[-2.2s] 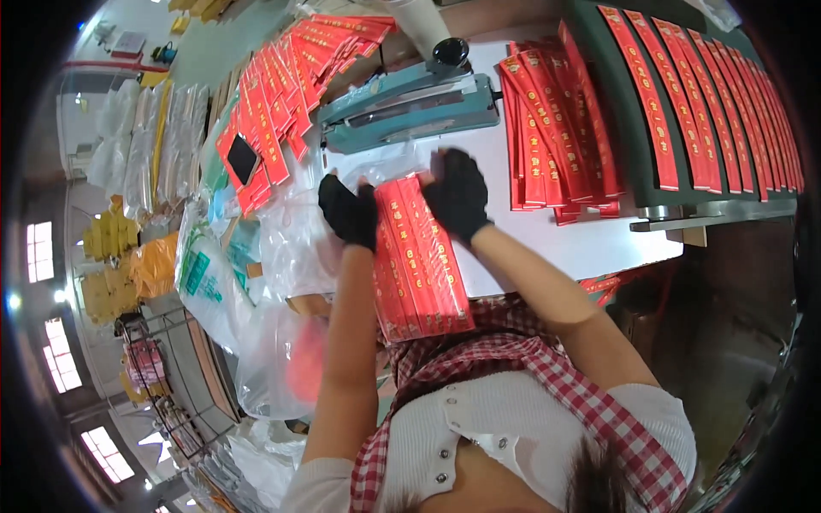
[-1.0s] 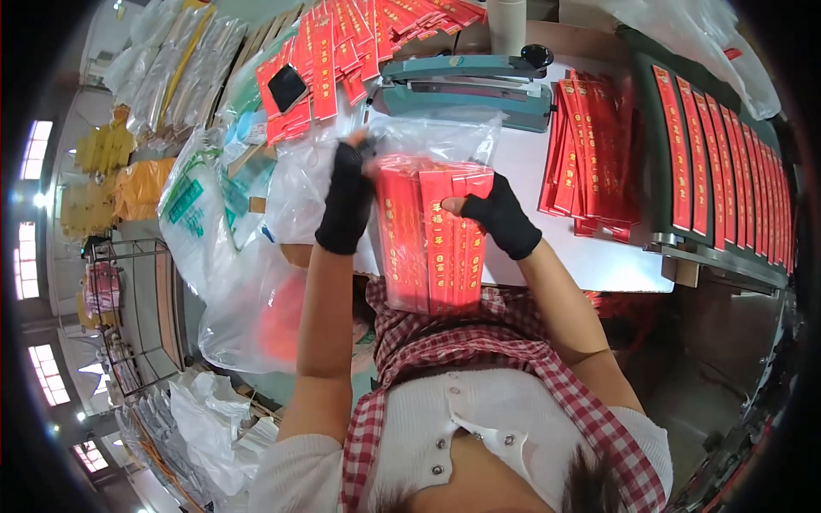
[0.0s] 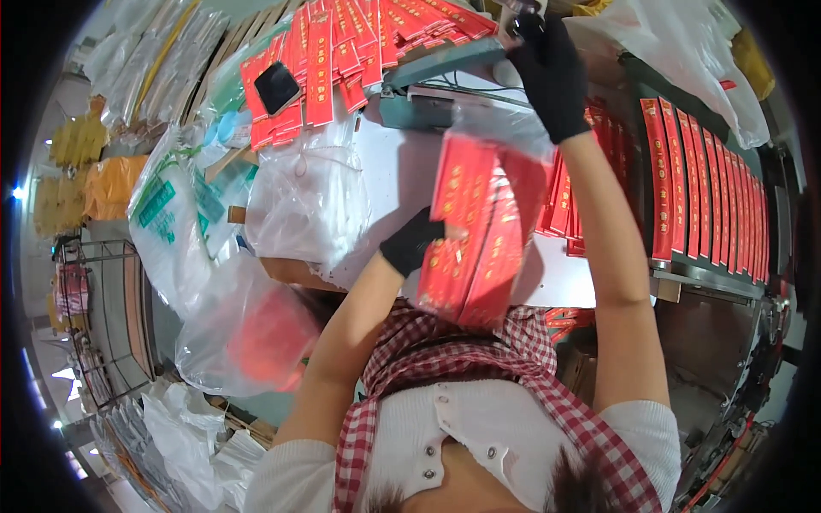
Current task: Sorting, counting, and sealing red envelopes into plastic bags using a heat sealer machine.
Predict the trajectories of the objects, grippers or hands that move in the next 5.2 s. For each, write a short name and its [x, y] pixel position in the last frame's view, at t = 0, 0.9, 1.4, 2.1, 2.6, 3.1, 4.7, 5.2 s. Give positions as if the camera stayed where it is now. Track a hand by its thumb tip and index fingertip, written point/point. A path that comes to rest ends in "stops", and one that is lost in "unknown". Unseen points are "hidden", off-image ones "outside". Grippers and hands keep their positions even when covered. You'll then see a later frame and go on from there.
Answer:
clear-wrapped pack of red envelopes: [481, 231] [455, 196] [449, 215] [400, 224] [388, 215] stops
teal heat sealer: [449, 83] [463, 101] [470, 98] stops
bundle of long red envelopes: [584, 180] [584, 180] [584, 180] [584, 180] [584, 180] [573, 159] [523, 172] [484, 298]
left hand: [459, 232]/[468, 211] [418, 180]/[428, 172] [429, 202]/[428, 179] [436, 233]/[429, 195] [488, 173]/[493, 146] [567, 166]/[539, 146] [540, 255]/[462, 109] [464, 265]/[495, 212]
right hand: [513, 49]/[536, 33] [523, 112]/[544, 93] [477, 200]/[505, 173] [714, 196]/[741, 188] [736, 221]/[746, 222] [584, 158]/[617, 157] [497, 225]/[537, 120] [488, 240]/[456, 162]

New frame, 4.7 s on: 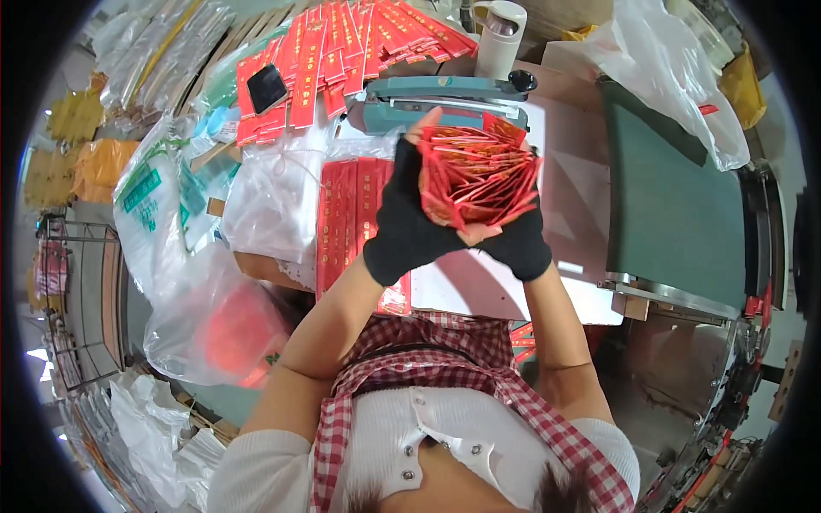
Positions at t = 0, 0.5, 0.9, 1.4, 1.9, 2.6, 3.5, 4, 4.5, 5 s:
bundle of long red envelopes: [477, 177] [434, 292] [417, 314] [414, 308] [474, 304] [431, 290] [447, 268] [436, 257] [445, 297] [412, 246]
small clear plastic bag: hidden hidden hidden [274, 217] [472, 195] [442, 231] [452, 237] [443, 212] [447, 292] [419, 226]
left hand: [491, 257]/[425, 117] [412, 260]/[450, 215] [370, 272]/[406, 228] [349, 202]/[348, 190] [444, 270]/[432, 274] [396, 291]/[402, 293] [423, 249]/[414, 248] [387, 262]/[380, 244] [393, 366]/[399, 347] [316, 166]/[328, 148]
right hand: [451, 227]/[498, 130] [432, 235]/[412, 165] [420, 253]/[382, 211] [419, 236]/[383, 208] [493, 238]/[480, 190] [456, 295]/[468, 263] [448, 354]/[460, 343] [477, 301]/[486, 275] [487, 355]/[494, 346] [542, 206]/[545, 178]

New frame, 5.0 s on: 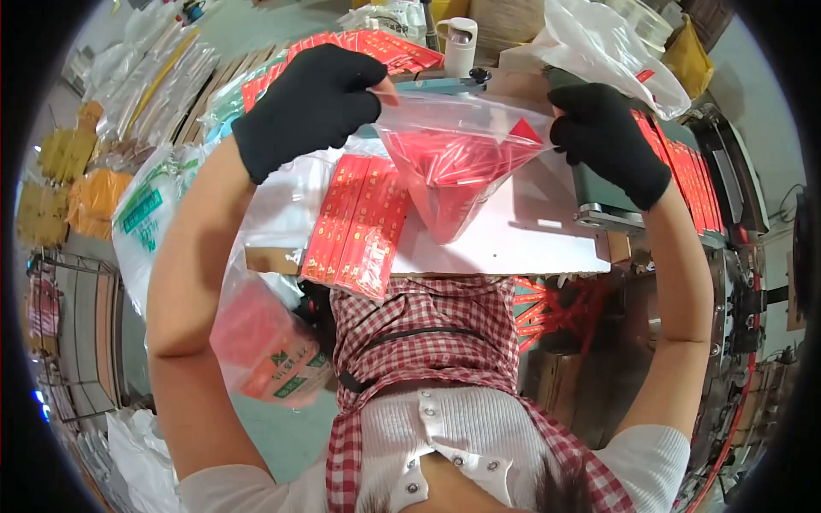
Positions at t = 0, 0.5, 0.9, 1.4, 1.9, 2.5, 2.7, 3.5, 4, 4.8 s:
clear-wrapped pack of red envelopes: [359, 222] [359, 222] [359, 222] [359, 222] [359, 222] [372, 238] [374, 236] [420, 314] [124, 344] hidden
teal heat sealer: [434, 90] [434, 90] [434, 90] [432, 100] [436, 108] [442, 105] [451, 112] stops
bundle of long red envelopes: [452, 173] [467, 164] [414, 228] [463, 202] [449, 182] [452, 180] [448, 183] [393, 258] [104, 325] [256, 424]
small clear plastic bag: [455, 156] [469, 144] [403, 244] [463, 191] [449, 174] [452, 174] [447, 178] [391, 256] [104, 325] [255, 425]
large translucent bag of red packs: [263, 333] [263, 333] [263, 333] [263, 333] [263, 333] [263, 333] [263, 333] [263, 333] [247, 357] [229, 431]
left hand: [375, 92]/[381, 86] [386, 119]/[386, 135] [402, 244]/[397, 170] [458, 174]/[460, 166] [441, 152]/[435, 147] [355, 270]/[330, 262] [356, 266]/[333, 266] [399, 274]/[364, 249] [177, 378]/[165, 366] [225, 483]/[207, 465]
right hand: [550, 129]/[546, 114] [507, 94]/[525, 57] [445, 243]/[454, 231] [477, 54]/[486, 50] [498, 98]/[506, 84] [498, 104]/[514, 83] [463, 178]/[469, 168] [424, 265]/[411, 246] [150, 349]/[119, 279] [263, 336]/[227, 314]

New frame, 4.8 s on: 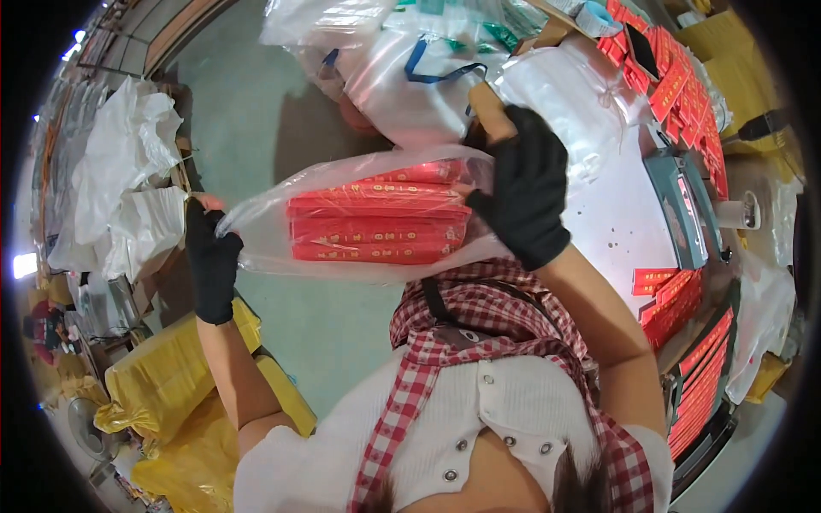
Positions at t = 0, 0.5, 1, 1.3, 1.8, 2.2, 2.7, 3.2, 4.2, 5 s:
large translucent bag of red packs: [359, 215] [347, 162] [367, 162] [373, 136] [396, 125] [395, 109] stops
small clear plastic bag: hidden hidden hidden hidden hidden hidden hidden [758, 245] [589, 103] [594, 120]
left hand: [229, 234]/[230, 200] [163, 185]/[161, 173] [403, 210]/[409, 145] [396, 157]/[395, 119] [411, 132]/[416, 88] [524, 211]/[546, 185] [565, 269]/[585, 246] [562, 265]/[578, 241] [557, 99]/[542, 85] [531, 78]/[540, 82]
right hand: [482, 170]/[495, 123] [444, 68]/[442, 62] [466, 101]/[472, 104] [530, 143]/[525, 147] [649, 283]/[637, 279] [719, 428]/[724, 413] [720, 413]/[735, 377] [728, 383]/[750, 328] [582, 120]/[578, 117] [613, 121]/[610, 127]

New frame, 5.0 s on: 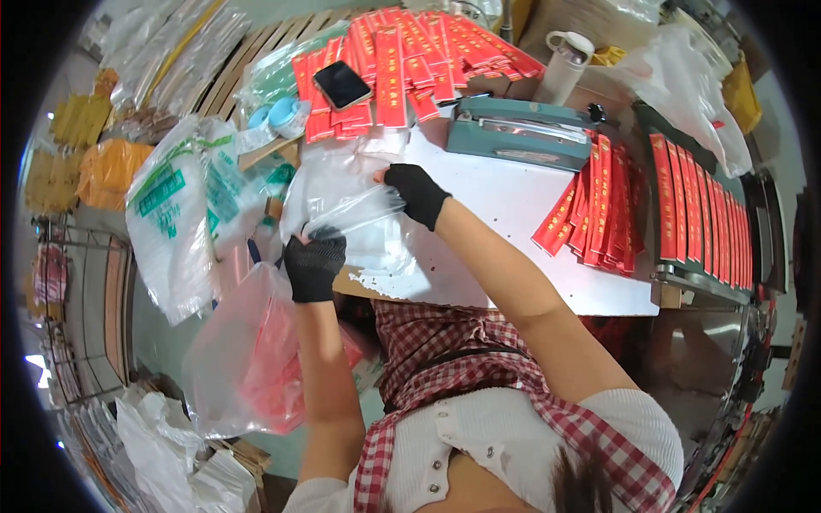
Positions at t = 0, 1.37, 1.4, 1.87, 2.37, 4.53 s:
bundle of long red envelopes: [599, 205] [599, 205] [599, 205] [599, 205] [586, 203] [543, 211]
left hand: [298, 232]/[307, 224] [542, 181]/[521, 157] [541, 180]/[522, 157] [547, 164]/[528, 154] [607, 195]/[576, 163] [565, 255]/[551, 176]
right hand: [377, 173]/[381, 181] [733, 260]/[745, 269] [733, 259]/[743, 266] [672, 230]/[690, 221] [631, 209]/[633, 210] [553, 278]/[578, 166]

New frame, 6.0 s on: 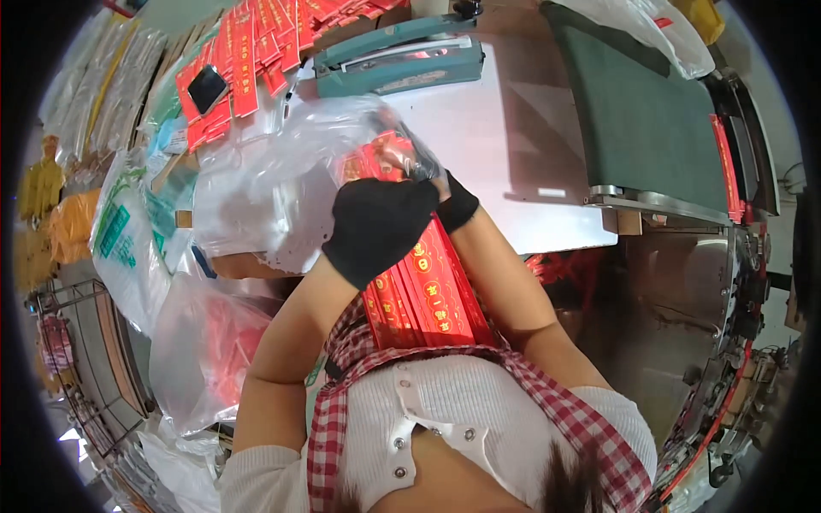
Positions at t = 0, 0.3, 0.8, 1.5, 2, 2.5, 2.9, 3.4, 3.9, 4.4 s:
bundle of long red envelopes: [413, 256] [395, 234] [377, 208] [366, 245] [374, 258] [364, 211] [359, 195] [331, 294] [355, 264] [395, 257]
small clear plastic bag: [340, 160] [385, 179] [376, 188] [379, 237] [379, 263] [372, 213] [368, 202] [312, 277] [338, 245] [375, 243]
left hand: [418, 199]/[415, 191] [367, 235]/[360, 237] [361, 276]/[356, 269] [295, 306]/[300, 281] [349, 367]/[366, 355] [352, 293]/[356, 278] [369, 294]/[368, 286] [338, 290]/[338, 240] [348, 246]/[302, 200] [368, 254]/[351, 204]
right hand: [389, 169]/[370, 132] [413, 236]/[408, 238] [420, 261]/[423, 244] [483, 267]/[457, 215] [438, 359]/[436, 337] [443, 260]/[442, 243] [396, 304]/[399, 274] [304, 250]/[311, 248] [283, 184]/[294, 174] [357, 180]/[373, 164]

